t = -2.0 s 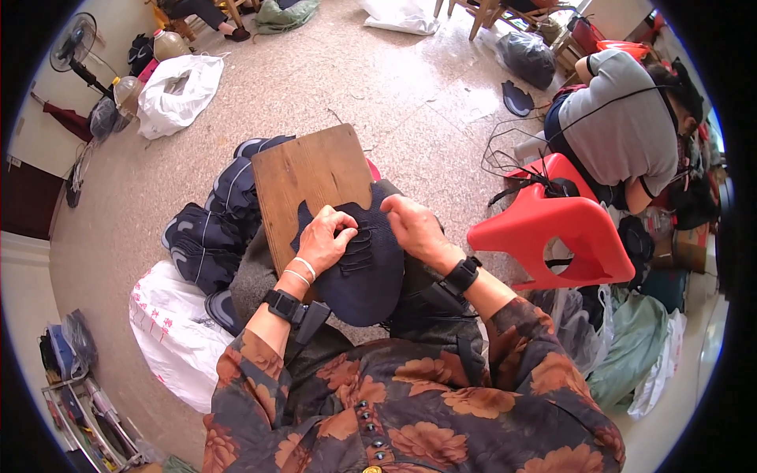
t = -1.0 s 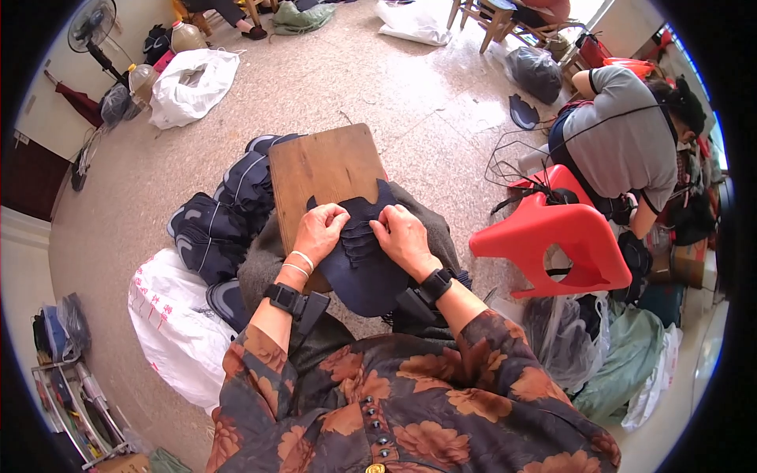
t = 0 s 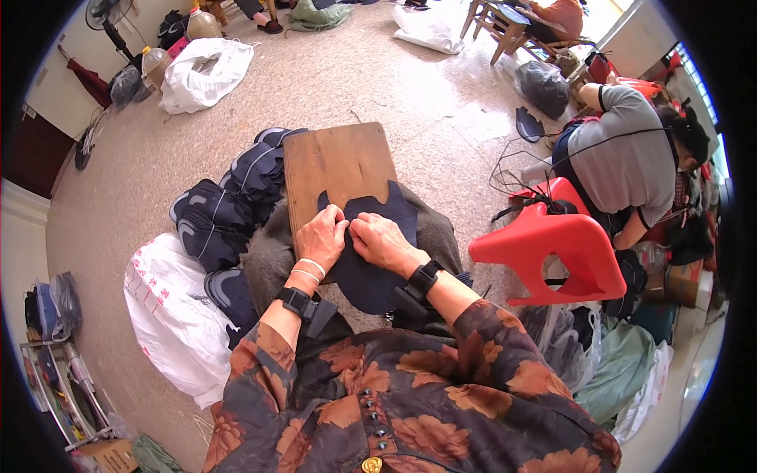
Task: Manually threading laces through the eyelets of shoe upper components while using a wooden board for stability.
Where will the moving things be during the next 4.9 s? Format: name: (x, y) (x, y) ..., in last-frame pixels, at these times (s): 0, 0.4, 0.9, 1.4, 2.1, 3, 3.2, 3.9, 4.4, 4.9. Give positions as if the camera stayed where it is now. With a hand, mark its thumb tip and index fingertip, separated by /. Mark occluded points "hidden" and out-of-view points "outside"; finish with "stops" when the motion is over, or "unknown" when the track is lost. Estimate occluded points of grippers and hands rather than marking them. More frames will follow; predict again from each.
left hand: (345, 221)/(338, 219) (354, 218)/(338, 221) (357, 223)/(335, 225) (345, 268)/(352, 268) (358, 278)/(371, 273) (346, 229)/(345, 230) (347, 229)/(347, 230) (347, 236)/(349, 228) (349, 238)/(347, 234) (353, 245)/(346, 235)
right hand: (355, 236)/(358, 234) (388, 222)/(386, 220) (372, 218)/(384, 217) (409, 253)/(399, 249) (373, 296)/(372, 288) (368, 245)/(368, 241) (352, 245)/(357, 241) (356, 245)/(359, 242) (396, 249)/(393, 242) (384, 250)/(386, 247)

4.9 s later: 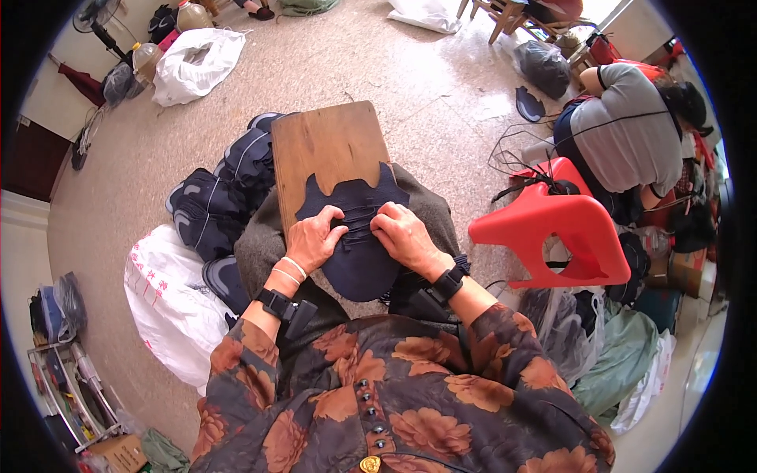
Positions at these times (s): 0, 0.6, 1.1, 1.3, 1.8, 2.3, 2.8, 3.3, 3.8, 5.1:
left hand: (345, 228)/(337, 217) (335, 216)/(328, 215) (345, 284)/(341, 291) (353, 264)/(354, 270) (339, 270)/(342, 274) (340, 270)/(343, 274) (339, 272)/(342, 275) (314, 251)/(307, 251) (345, 225)/(342, 223) (337, 217)/(328, 221)
right hand: (377, 231)/(378, 228) (382, 221)/(379, 216) (420, 234)/(417, 227) (415, 229)/(410, 222) (385, 218)/(381, 210) (363, 225)/(362, 221) (381, 208)/(378, 205) (375, 232)/(377, 228) (379, 236)/(376, 229) (361, 216)/(363, 212)

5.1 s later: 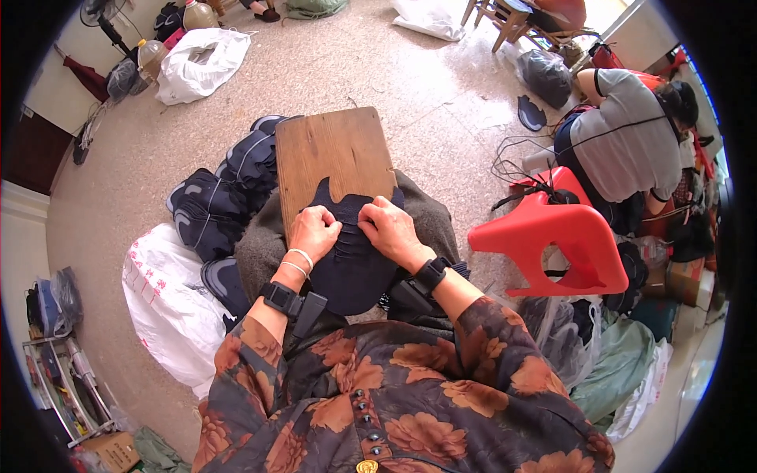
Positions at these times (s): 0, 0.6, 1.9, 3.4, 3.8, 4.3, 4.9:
left hand: (339, 222)/(330, 226) (336, 227)/(329, 230) (340, 231)/(330, 232) (337, 242)/(329, 231) (342, 262)/(333, 256) (342, 262)/(334, 256) (326, 260)/(315, 256)
right hand: (363, 222)/(364, 218) (350, 223)/(361, 219) (371, 242)/(374, 240) (365, 247)/(367, 245) (373, 262)/(373, 257) (372, 263)/(373, 259) (387, 250)/(384, 239)

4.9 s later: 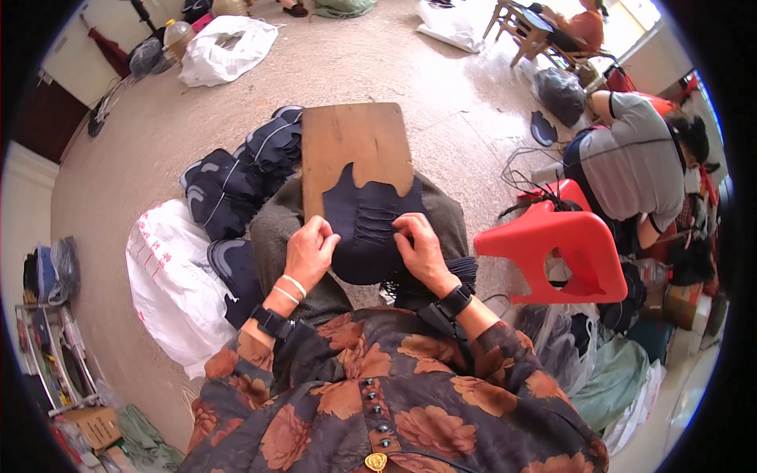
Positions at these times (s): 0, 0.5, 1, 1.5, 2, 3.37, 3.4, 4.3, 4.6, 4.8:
navy shoe upper with laces: (368, 225) (359, 241) (233, 277) (265, 313) stops
navy shoe upper without laces: hidden (245, 262) (245, 262) (245, 262) (245, 262) (249, 260) (246, 263) (250, 263) (224, 215) (217, 144)
left hand: (340, 241)/(330, 236) (346, 259)/(350, 254) (227, 287)/(232, 289) (266, 319)/(263, 323) (258, 275)/(241, 274) (227, 278)/(224, 279) (227, 280)/(223, 280) (236, 269)/(231, 275) (223, 232)/(221, 239) (216, 179)/(214, 174)
right hand: (400, 236)/(398, 225) (422, 199)/(417, 191) (346, 183)/(338, 170) (339, 170)/(327, 151) (338, 180)/(328, 157) (338, 185)/(324, 162) (337, 185)/(323, 162) (335, 184)/(325, 163) (332, 183)/(321, 160) (358, 174)/(353, 151)

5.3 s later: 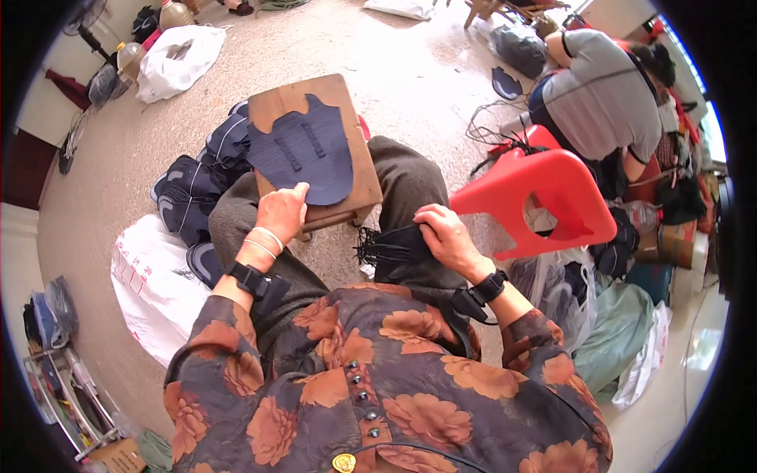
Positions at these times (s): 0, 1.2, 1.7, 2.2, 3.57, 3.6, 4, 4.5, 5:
dark shoelace: hidden (377, 227) (349, 212) (386, 223) hidden hidden (357, 205) (343, 217) (342, 218)
left hand: (302, 203)/(305, 187) (343, 218)/(342, 224) (182, 192)/(183, 203) (189, 238)/(184, 236) (380, 201)/(377, 192) (374, 199)/(371, 191) (321, 205)/(325, 194) (336, 207)/(344, 194) (320, 209)/(328, 202)
right hand: (425, 224)/(422, 218) (411, 241)/(408, 235) (472, 236)/(469, 241) (486, 218)/(480, 227) (372, 219)/(359, 222) (371, 218)/(357, 222) (387, 203)/(379, 206) (340, 229)/(338, 240) (350, 226)/(344, 238)

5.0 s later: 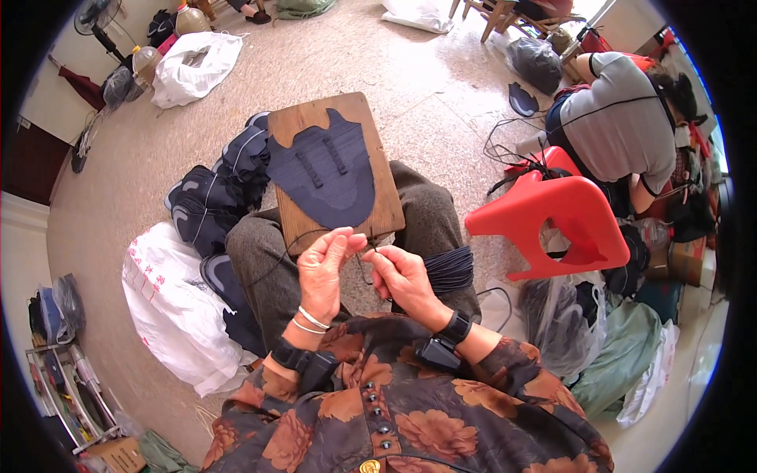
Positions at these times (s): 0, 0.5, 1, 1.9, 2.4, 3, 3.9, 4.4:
dark shoelace: (364, 245) (374, 237) (364, 254) (364, 263) stops
left hand: (343, 236)/(350, 228) (345, 253)/(354, 252) (353, 260)/(357, 257) (357, 263)/(359, 260) (349, 255)/(355, 253) (348, 251)/(354, 249) (353, 257)/(360, 255) (355, 262)/(361, 260)
right hand: (373, 254)/(366, 264) (388, 248)/(376, 243) (378, 259)/(375, 258) (374, 264)/(377, 262) (368, 270)/(369, 265) (368, 264)/(368, 264) (372, 263)/(368, 267) (372, 264)/(368, 270)

